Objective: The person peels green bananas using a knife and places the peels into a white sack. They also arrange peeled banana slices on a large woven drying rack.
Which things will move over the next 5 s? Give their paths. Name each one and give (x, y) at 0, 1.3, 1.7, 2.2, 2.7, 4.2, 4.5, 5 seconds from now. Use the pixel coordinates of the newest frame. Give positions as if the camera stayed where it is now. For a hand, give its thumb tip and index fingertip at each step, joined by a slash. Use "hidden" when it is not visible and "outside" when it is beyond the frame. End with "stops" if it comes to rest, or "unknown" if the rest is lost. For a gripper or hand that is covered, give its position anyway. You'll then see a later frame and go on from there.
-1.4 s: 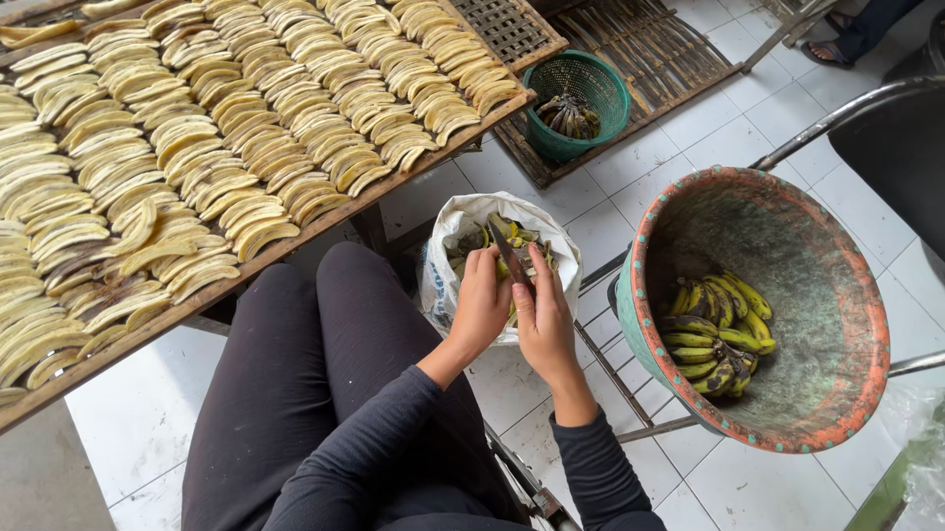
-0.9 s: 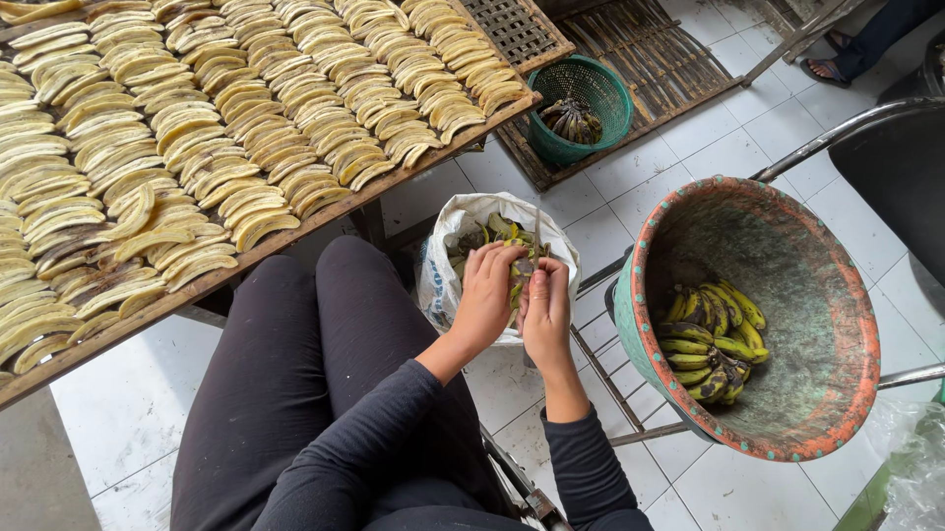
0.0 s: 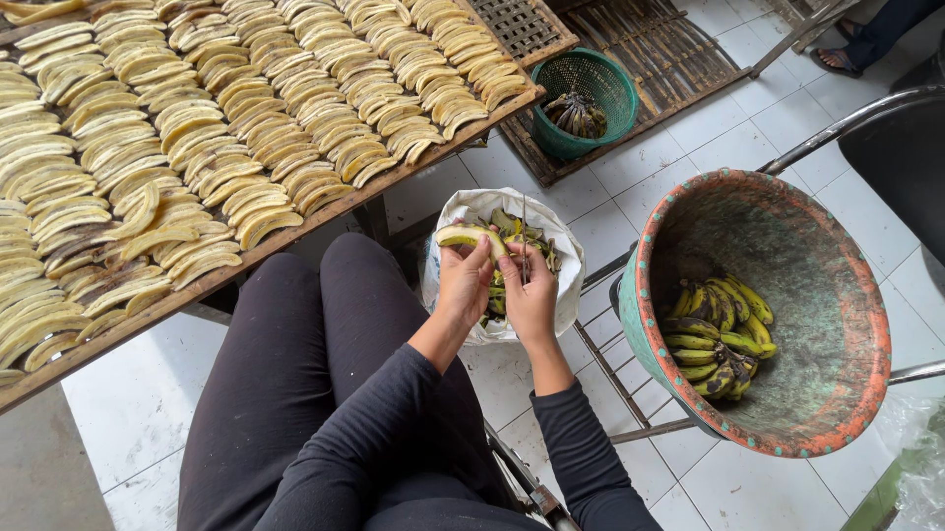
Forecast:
metal knife with grey handle: (524, 258) (573, 221) (525, 252) (534, 254) (543, 259) (527, 254) (526, 260) (483, 314)
small banana: (472, 237) (492, 285) (488, 254) (496, 253) (480, 249) (468, 260) (483, 277) (436, 247)
left hand: (482, 237)/(466, 220) (491, 297)/(512, 278) (494, 255)/(496, 250) (483, 249)/(489, 236) (491, 255)/(488, 227) (463, 246)/(462, 229) (482, 261)/(505, 257) (406, 215)/(423, 205)
right hand: (502, 258)/(508, 246) (567, 229)/(572, 224) (508, 249)/(508, 242) (518, 252)/(514, 256) (521, 253)/(519, 248) (518, 254)/(519, 254) (507, 259)/(508, 243) (482, 295)/(478, 255)

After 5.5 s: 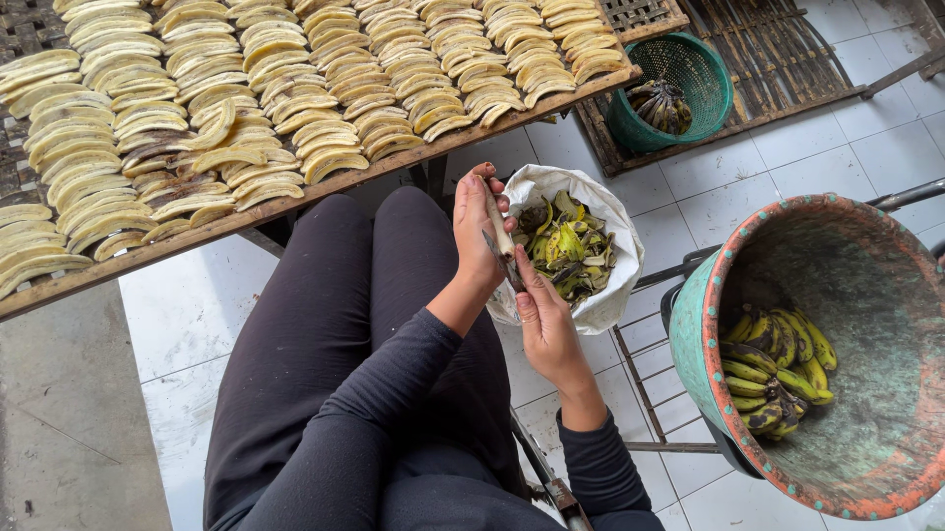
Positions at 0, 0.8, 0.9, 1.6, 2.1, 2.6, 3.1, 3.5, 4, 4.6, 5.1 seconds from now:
metal knife with grey handle: (509, 267) (532, 267) (534, 264) (688, 271) (724, 318) (710, 309) (696, 299) (708, 300) (783, 311) (594, 274) (588, 261)
small banana: (498, 224) (528, 248) (526, 245) (347, 166) (289, 191) stops
small banana: hidden hidden hidden hidden hidden hidden hidden hidden (754, 288) (571, 268) (577, 267)
left hand: (473, 177)/(490, 173) (505, 207)/(535, 206) (503, 207)/(535, 203) (333, 138)/(344, 149) (335, 149)/(333, 133) (377, 161)/(376, 146) (466, 185)/(469, 170) (473, 190)/(475, 175) (539, 223)/(539, 199) (576, 271)/(581, 239) (573, 274)/(585, 241)
right hand: (519, 292)/(519, 249) (538, 262)/(535, 225) (535, 260)/(534, 222) (695, 250)/(706, 230) (700, 335)/(711, 324) (667, 315)/(679, 315) (672, 304)/(675, 308) (680, 304)/(676, 315) (760, 291)/(753, 290) (593, 292)/(621, 252) (588, 283)/(606, 261)

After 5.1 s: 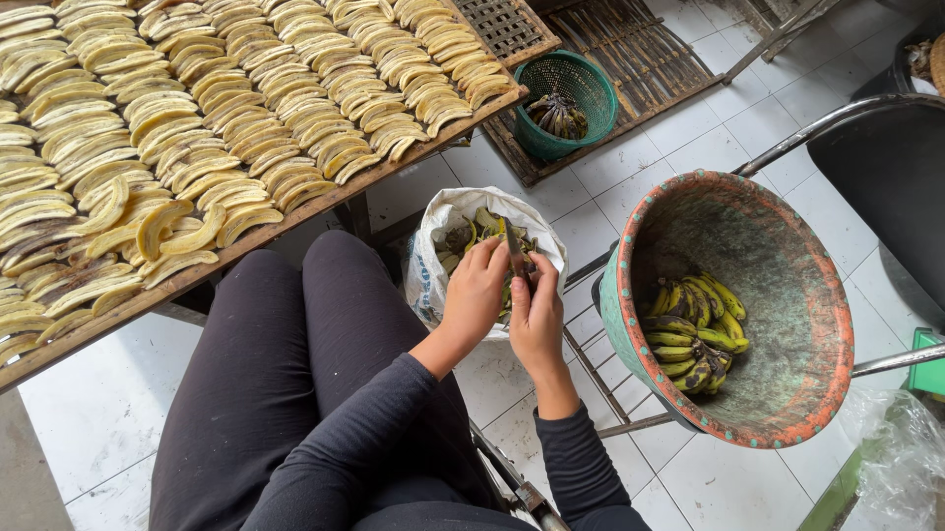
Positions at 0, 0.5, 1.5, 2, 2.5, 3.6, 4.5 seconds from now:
metal knife with grey handle: (515, 258) (537, 285) (522, 268) (560, 265) (514, 258) (467, 292) (465, 274)
small banana: (506, 265) (444, 221) (480, 263) (462, 253) (479, 245) (435, 246) (449, 254)
left hand: (505, 273)/(509, 241) (446, 224)/(428, 197) (483, 246)/(493, 245) (454, 235)/(463, 223) (485, 247)/(478, 221) (410, 217)/(427, 207) (433, 216)/(451, 215)
right hand: (518, 279)/(532, 255) (552, 254)/(532, 264) (507, 257)/(501, 264) (551, 246)/(544, 252) (488, 258)/(491, 256) (479, 296)/(470, 261) (469, 285)/(463, 248)

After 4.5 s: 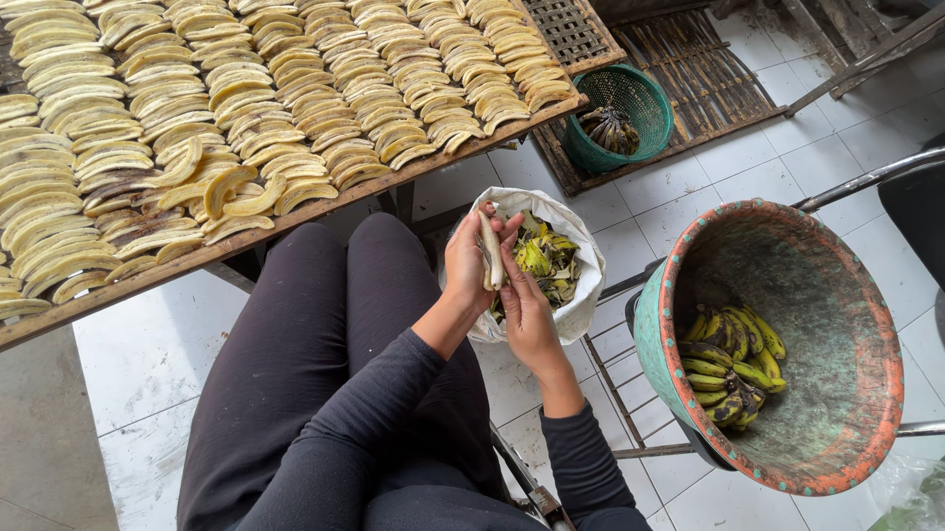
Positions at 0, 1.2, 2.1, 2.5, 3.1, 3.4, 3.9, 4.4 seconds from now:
metal knife with grey handle: (501, 273) (760, 303) (718, 375) (649, 322) (554, 283) (570, 292) (553, 295) (549, 258)
small banana: (490, 251) (239, 178) (262, 180) stops
small banana: hidden hidden (728, 334) (616, 305) (544, 273) (550, 277) (490, 226) (511, 239)
left hand: (473, 213)/(491, 213) (199, 186)/(212, 184) (336, 173)/(339, 172) (588, 291)/(586, 263) (547, 288)/(555, 246) (539, 280)/(556, 252) (479, 222)/(479, 201) (496, 233)/(506, 223)
right hand: (503, 284)/(501, 246) (723, 291)/(730, 283) (726, 328)/(718, 333) (625, 312)/(617, 298) (560, 299)/(571, 267) (572, 290)/(564, 279) (565, 269)/(539, 271) (530, 262)/(535, 251)

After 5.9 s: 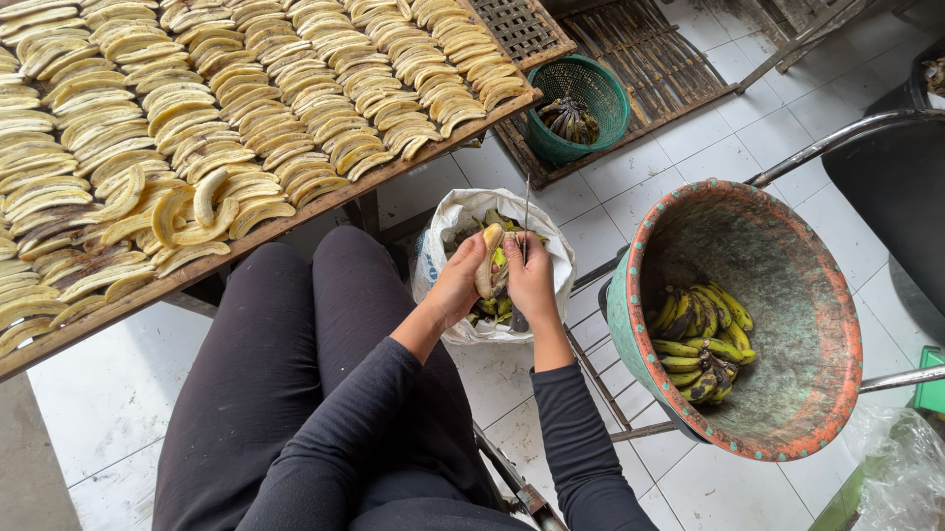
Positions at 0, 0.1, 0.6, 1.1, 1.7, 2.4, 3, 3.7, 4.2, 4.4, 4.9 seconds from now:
metal knife with grey handle: (524, 248) (524, 248) (528, 249) (507, 243) (537, 243) (452, 279) (470, 274) (497, 244) (682, 297) (644, 335) (770, 345)
small banana: (489, 257) (484, 251) (463, 245) (462, 239) (457, 212) (430, 236) (454, 255) (453, 260) (217, 201) stops
left hand: (479, 239)/(496, 232) (487, 244)/(492, 228) (461, 233)/(474, 226) (469, 236)/(462, 217) (459, 216)/(438, 183) (402, 196)/(423, 191) (436, 207)/(454, 213) (469, 235)/(471, 232) (238, 169)/(246, 179) (296, 182)/(303, 174) (331, 180)/(334, 167)
right hand: (509, 239)/(506, 245) (506, 240)/(503, 245) (510, 240)/(507, 242) (484, 253)/(490, 239) (526, 242)/(539, 227) (463, 302)/(458, 255) (471, 285)/(467, 244) (498, 256)/(503, 211) (662, 321)/(683, 300) (645, 357)/(658, 341) (772, 315)/(749, 311)

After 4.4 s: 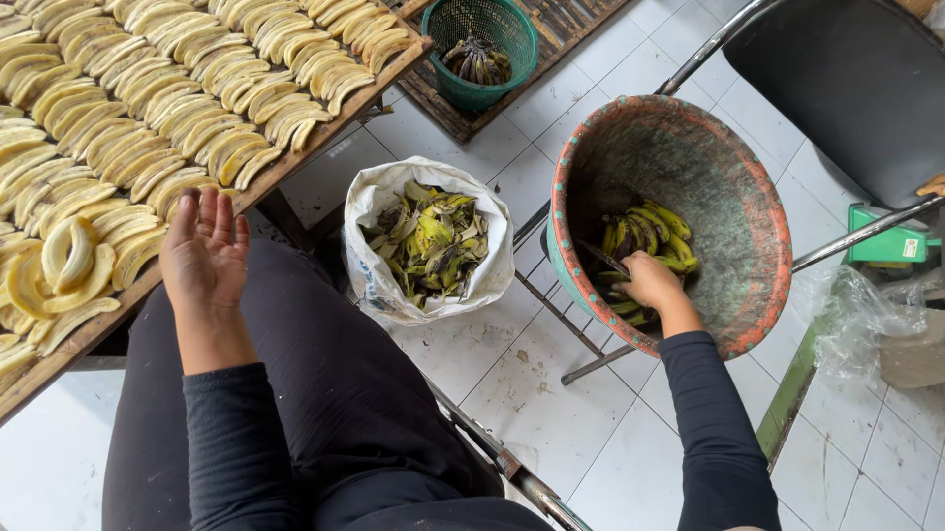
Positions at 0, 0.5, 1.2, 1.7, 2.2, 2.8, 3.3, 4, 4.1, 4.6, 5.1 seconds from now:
metal knife with grey handle: (613, 264) (733, 250) (510, 271) (482, 244) (490, 243) (469, 204) (496, 207) (447, 220) (471, 207) (471, 214) (488, 179)
small banana: hidden (726, 209) (450, 222) (463, 233) (447, 220) (421, 226) (375, 200) (412, 228) (427, 235) (410, 215) (421, 222)
left hand: (187, 200)/(196, 188) (222, 189)/(226, 172) (465, 244)/(454, 201) (455, 248)/(457, 214) (436, 229)/(432, 197) (423, 215)/(412, 191) (371, 202)/(354, 180) (410, 207)/(414, 194) (434, 222)/(435, 197) (407, 206)/(407, 188) (422, 216)/(415, 191)
right hand: (618, 287)/(628, 267) (730, 219)/(708, 219) (509, 251)/(494, 209) (484, 261)/(481, 217) (498, 205)/(469, 219) (442, 202)/(450, 185) (483, 184)/(477, 188) (436, 221)/(437, 216) (453, 197)/(457, 198) (443, 216)/(446, 199) (469, 185)/(480, 172)

